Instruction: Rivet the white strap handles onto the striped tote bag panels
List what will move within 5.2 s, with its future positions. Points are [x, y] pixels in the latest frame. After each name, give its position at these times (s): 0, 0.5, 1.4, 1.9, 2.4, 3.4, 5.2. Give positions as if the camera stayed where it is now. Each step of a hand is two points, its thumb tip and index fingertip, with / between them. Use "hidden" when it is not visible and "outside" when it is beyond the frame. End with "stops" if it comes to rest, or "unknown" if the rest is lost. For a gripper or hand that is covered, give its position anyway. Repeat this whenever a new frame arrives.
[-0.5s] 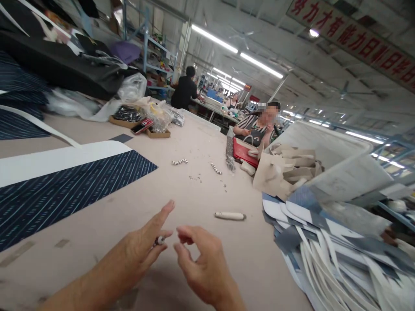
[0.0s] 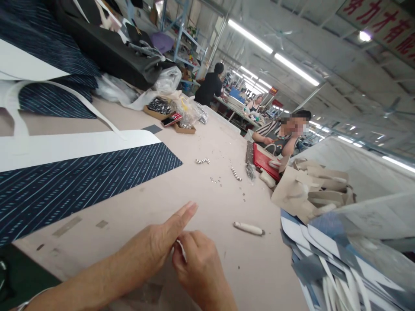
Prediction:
navy striped bag panel with white trim: [68, 173] [68, 173] [46, 174] [62, 184] [81, 209] [136, 278] hidden
single silver snap: hidden [180, 248] hidden hidden [212, 223] [167, 266] hidden
left hand: [169, 240]/[191, 207] [161, 242]/[187, 207] [82, 135]/[72, 130] [44, 134]/[32, 138] unknown

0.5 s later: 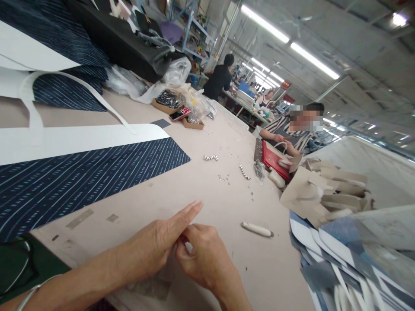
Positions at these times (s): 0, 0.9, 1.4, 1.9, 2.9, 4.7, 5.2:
navy striped bag panel with white trim: [75, 168] [60, 166] [75, 176] [93, 201] [146, 275] hidden hidden
single silver snap: [188, 246] hidden hidden [223, 224] [176, 262] hidden hidden
left hand: [170, 239]/[198, 206] [93, 127]/[84, 122] [57, 126]/[47, 130] unknown

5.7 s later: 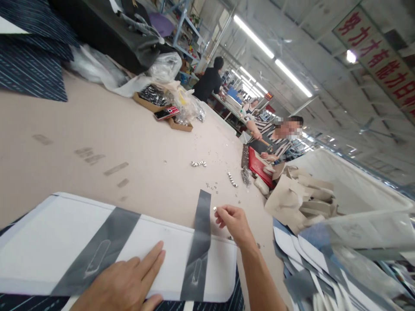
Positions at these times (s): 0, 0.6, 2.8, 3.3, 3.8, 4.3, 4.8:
white-handled setting tool: [231, 238] [231, 238] [231, 238] [246, 244] [219, 237] [193, 230] [193, 224]
small metal washer: [215, 209] [171, 228] [169, 231] stops
left hand: [148, 287]/[166, 256] [161, 295]/[168, 256] unknown
right hand: [220, 207]/[216, 217] [178, 228]/[172, 237] [222, 224]/[220, 225] [246, 246]/[243, 241] [242, 228]/[242, 228] [220, 209]/[212, 218] [211, 201]/[202, 208]

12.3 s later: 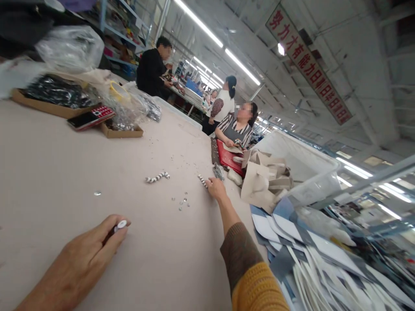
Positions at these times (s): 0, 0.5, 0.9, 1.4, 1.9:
short stack of metal snaps: [120, 226] [121, 226] [121, 225] [122, 225] [128, 231]
curved chain of metal snaps: [203, 181] [209, 181] [214, 192] [186, 187] [137, 189]
right hand: [204, 181]/[207, 180] [206, 182]/[208, 183] [211, 191]/[214, 192] [186, 189]/[186, 192] [136, 191]/[139, 192]

